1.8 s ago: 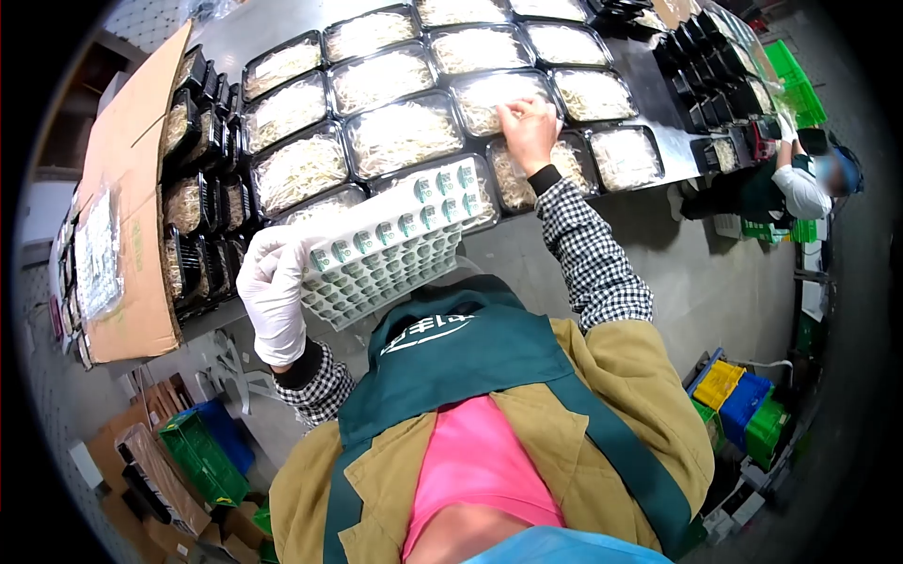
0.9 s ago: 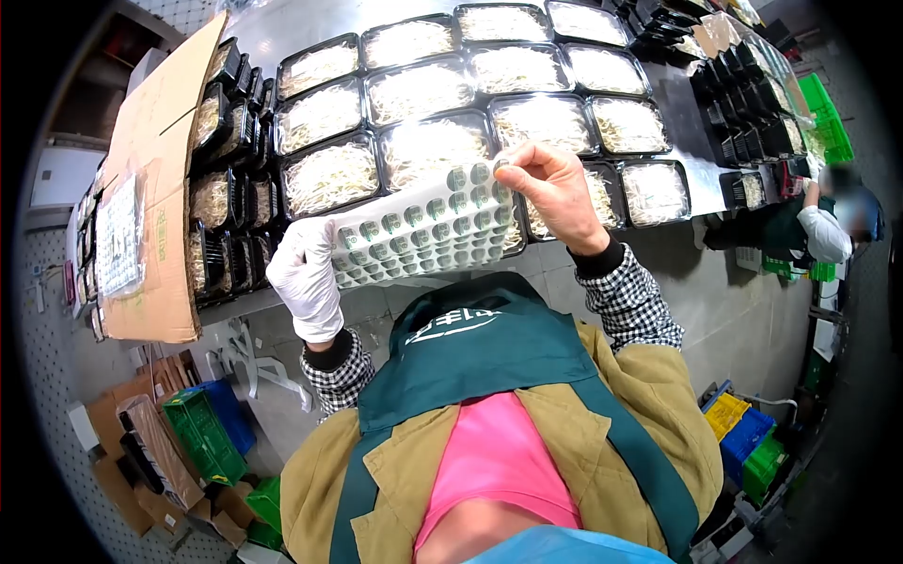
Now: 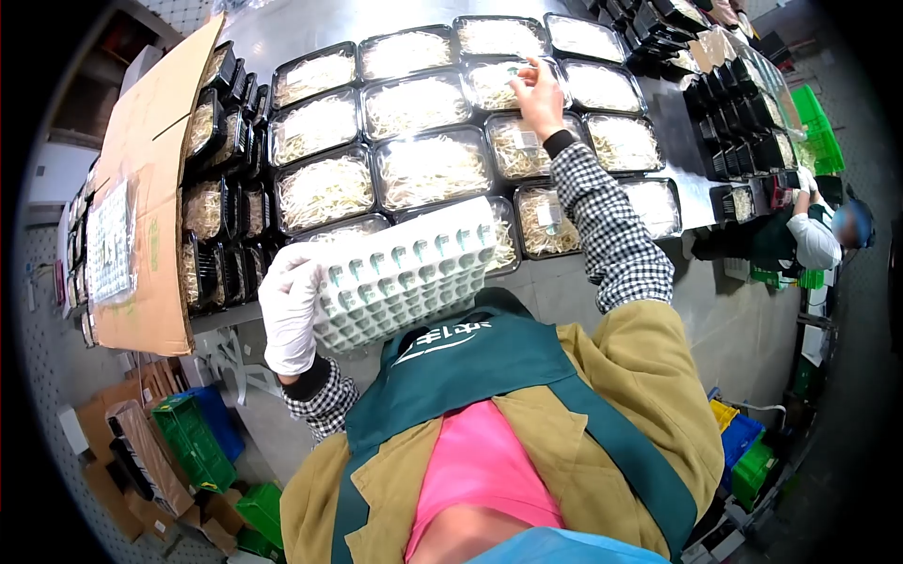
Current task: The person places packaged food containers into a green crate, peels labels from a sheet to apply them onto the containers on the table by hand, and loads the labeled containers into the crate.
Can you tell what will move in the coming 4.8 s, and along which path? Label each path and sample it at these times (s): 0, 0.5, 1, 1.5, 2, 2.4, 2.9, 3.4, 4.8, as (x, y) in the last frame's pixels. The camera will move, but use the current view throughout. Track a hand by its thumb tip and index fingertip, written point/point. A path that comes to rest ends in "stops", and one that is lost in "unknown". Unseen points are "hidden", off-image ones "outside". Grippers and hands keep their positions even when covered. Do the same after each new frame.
sheet of round green stickers: (404, 271) (372, 261) (353, 246) (305, 266) (304, 289) (313, 329) (318, 332) (319, 336) (324, 369)
left hand: (317, 263)/(323, 256) (281, 276)/(279, 258) (265, 275)/(278, 270) (233, 303)/(237, 288) (231, 332)/(233, 321) (240, 348)/(234, 343) (251, 337)/(249, 333) (250, 350)/(251, 347) (276, 370)/(274, 367)
right hand: (512, 82)/(526, 60) (497, 34)/(513, 21) (428, 38)/(431, 43) (373, 78)/(382, 91) (334, 200)/(343, 202) (315, 246)/(311, 203) (333, 266)/(312, 265) (398, 107)/(405, 77) (371, 314)/(363, 297)

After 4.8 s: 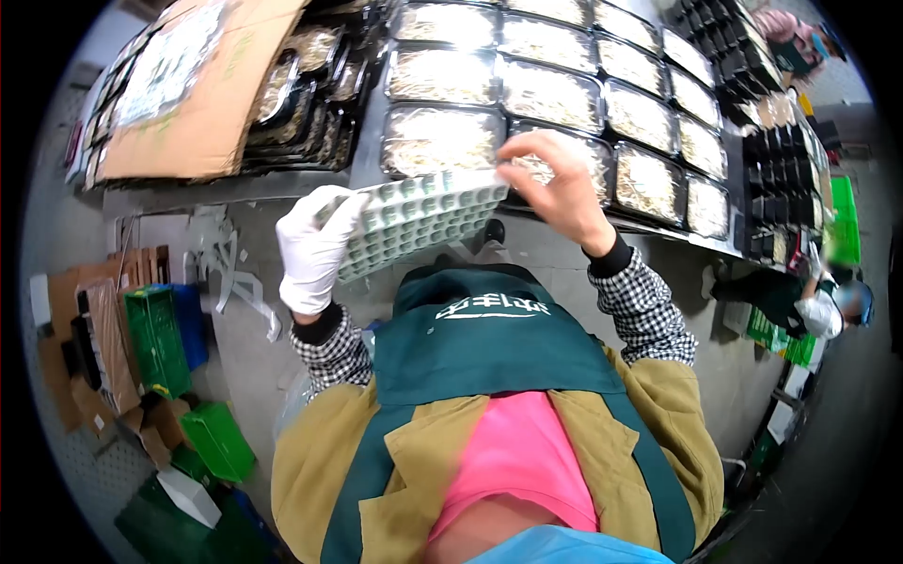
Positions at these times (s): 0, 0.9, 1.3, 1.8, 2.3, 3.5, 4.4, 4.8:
sheet of round green stickers: (420, 220) (375, 259) (372, 251) (367, 245) (379, 211) (162, 83) stops
black tray of bean sprouts: (442, 144) (442, 144) (442, 144) (442, 144) (442, 144) (442, 144) (457, 186) (406, 417)
black tray of bean sprouts: (443, 76) (443, 76) (443, 76) (443, 76) (443, 76) (443, 76) (421, 98) (338, 439)
black tray of bean sprouts: (707, 207) (707, 207) (707, 207) (707, 207) (707, 207) (707, 207) (706, 202) (751, 172)
black tray of bean sprouts: (701, 147) (701, 147) (701, 147) (701, 147) (701, 147) (701, 147) (698, 139) (705, 116)
left hand: (359, 201)/(357, 198) (295, 233)/(294, 244) (285, 244)/(286, 250) (269, 234)/(273, 237) (279, 178)/(282, 178) (161, 82)/(143, 81) (386, 125)/(367, 133) (354, 471)/(352, 475)
right hand: (512, 170)/(513, 148) (423, 140)/(438, 101) (443, 91)/(465, 67) (444, 39)/(456, 33) (424, 16)/(431, 12) outside (736, 164)/(734, 163) (756, 111)/(764, 90)

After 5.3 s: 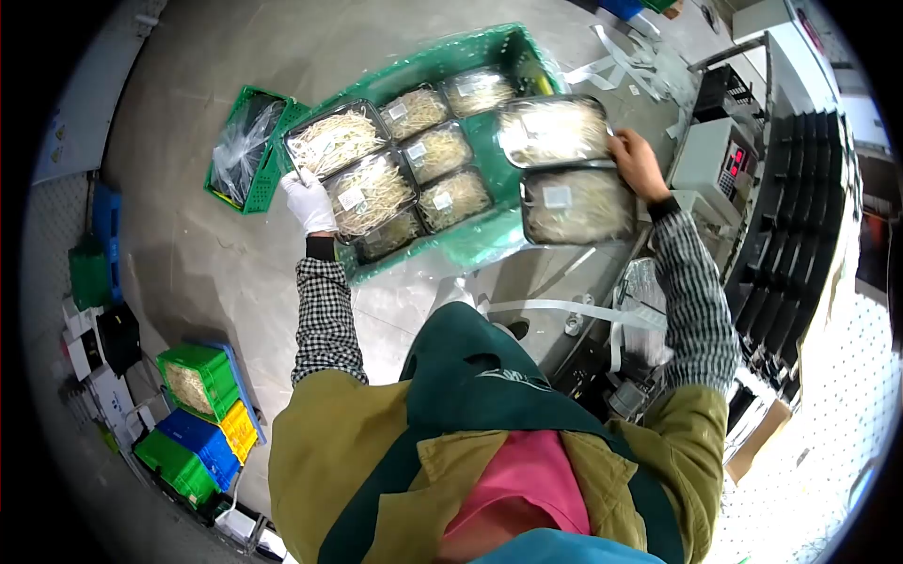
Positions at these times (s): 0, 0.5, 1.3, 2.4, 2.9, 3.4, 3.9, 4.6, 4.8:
black tray of bean sprouts: hidden hidden (673, 462) (398, 272) (373, 264) (465, 192) hidden hidden hidden
black tray of bean sprouts: hidden hidden (695, 468) (377, 214) (387, 224) stops
black tray of bean sprouts: hidden hidden (610, 483) (610, 290) (425, 151) (435, 145) stops
black tray of bean sprouts: hidden hidden (654, 496) (603, 203) (406, 104) stops
black tray of bean sprouts: (578, 206) (517, 171) stops
black tray of bean sprouts: (553, 131) (499, 125) stops
black tray of bean sprouts: (643, 525) (643, 525) (643, 525) hidden hidden hidden (652, 533) (622, 514) (628, 525)
left hand: (306, 167)/(303, 174) (318, 172)/(313, 176) (705, 439)/(713, 433) (347, 244)/(347, 250) (322, 223)/(331, 222) (445, 189)/(430, 181) (702, 348)/(713, 341) (728, 452)/(732, 438) (730, 464)/(731, 452)
right hand: (613, 141)/(614, 137) (573, 155)/(573, 144) (629, 514)/(625, 515) (667, 225)/(672, 216) (446, 98)/(451, 91) (615, 251)/(613, 246) (657, 520)/(658, 520) (634, 533)/(628, 532) (643, 547)/(638, 548)

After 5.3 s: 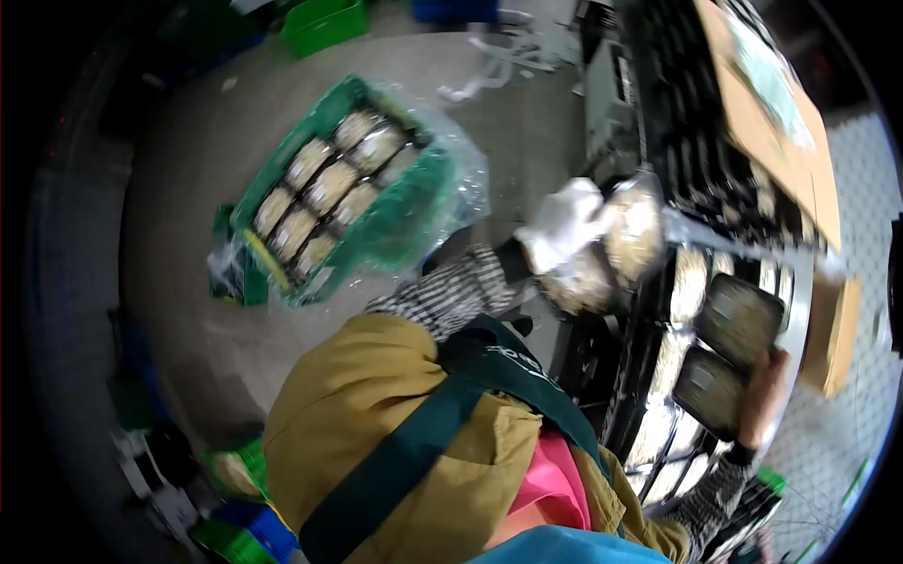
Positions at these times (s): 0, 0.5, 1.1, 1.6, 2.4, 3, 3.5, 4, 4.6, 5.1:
black tray of bean sprouts: (765, 292) (765, 292) (765, 292) (765, 292) (765, 292) (765, 292) (765, 292) (756, 294) (685, 263) (283, 241)
black tray of bean sprouts: (783, 297) (783, 297) (783, 297) (783, 297) (783, 297) (783, 297) (783, 297) (783, 298) (739, 219) (248, 201)
black tray of bean sprouts: (574, 279) (252, 276) (267, 275) (281, 230) (294, 225) (294, 225) hidden hidden hidden hidden
black tray of bean sprouts: (634, 228) (214, 231) (231, 221) (251, 162) (274, 156) (379, 141) hidden hidden hidden hidden
black tray of bean sprouts: hidden hidden hidden hidden hidden hidden (739, 426) (708, 423) (741, 411) (406, 188)
black tray of bean sprouts: hidden hidden hidden hidden hidden hidden (775, 417) (757, 421) (784, 372) (360, 149)
black tray of bean sprouts: (713, 391) (378, 126) (342, 141) (369, 139) stops
black tray of bean sprouts: (739, 320) (353, 107) (345, 120) stops
left hand: (609, 216)/(589, 212) (210, 257)/(212, 270) (222, 253)/(219, 263) (244, 193)/(241, 198) (262, 160)/(256, 162) (373, 166)/(361, 148) (563, 168)/(568, 145) (785, 273)/(779, 257) (701, 192)/(696, 181) (237, 222)/(237, 226)
right hand: (763, 355)/(768, 352) (343, 94)/(345, 89) (339, 160)/(326, 136) (322, 152)/(312, 130) (341, 181)/(328, 153) (404, 190)/(389, 158) (733, 401)/(742, 402) (738, 446)/(730, 451) (787, 409)/(791, 409) (396, 125)/(401, 117)

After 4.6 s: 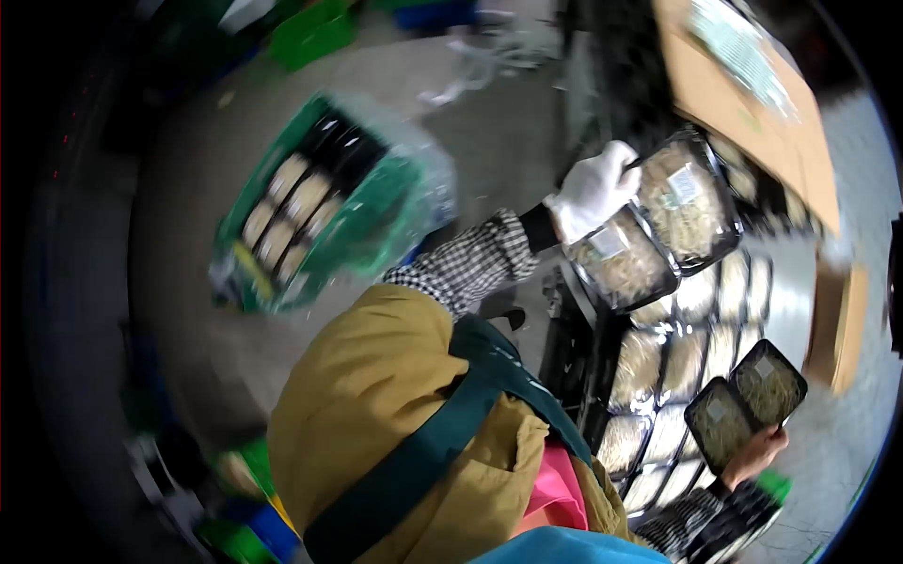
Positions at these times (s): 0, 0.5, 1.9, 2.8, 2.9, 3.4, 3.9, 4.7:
black tray of bean sprouts: (621, 257) (240, 250) (212, 236) hidden hidden hidden hidden hidden
black tray of bean sprouts: (686, 200) (220, 219) (196, 223) hidden hidden hidden hidden hidden
black tray of bean sprouts: (721, 423) (343, 200) (242, 202) hidden hidden hidden hidden hidden
black tray of bean sprouts: (768, 382) (288, 169) (208, 188) hidden hidden hidden hidden hidden
strip of white labels: hidden hidden hidden (555, 262) (555, 262) (582, 249) (552, 424) (582, 483)
left hand: (633, 172)/(625, 160) (217, 238)/(218, 241) (202, 233)/(199, 226) (438, 158)/(441, 140) (546, 201)/(548, 171) (611, 207)/(608, 210) (566, 451)/(566, 448) (614, 509)/(613, 507)
right hand: (773, 424)/(779, 424) (334, 142)/(338, 134) (237, 249)/(230, 226) (472, 323)/(483, 310) (497, 362)/(507, 351) (566, 421)/(576, 411) (593, 486)/(593, 481) (601, 519)/(603, 512)

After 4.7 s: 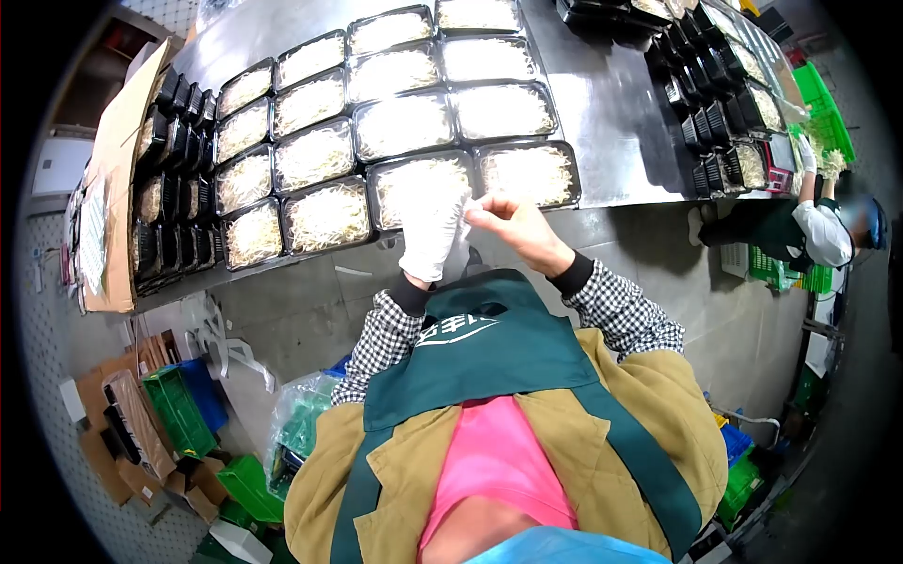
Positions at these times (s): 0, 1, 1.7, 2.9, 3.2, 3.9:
strip of white labels: (457, 243) (447, 217) (433, 198) (361, 273) (375, 274) (367, 207)
left hand: (460, 198)/(465, 195) (447, 152)/(454, 146) (433, 133)/(440, 126) (333, 256)/(343, 249) (345, 260)/(351, 269) (349, 186)/(345, 171)
right hand: (473, 218)/(466, 217) (476, 44)/(486, 45) (460, 27)/(460, 31) (400, 177)/(409, 168) (370, 192)/(376, 197) (352, 149)/(356, 157)

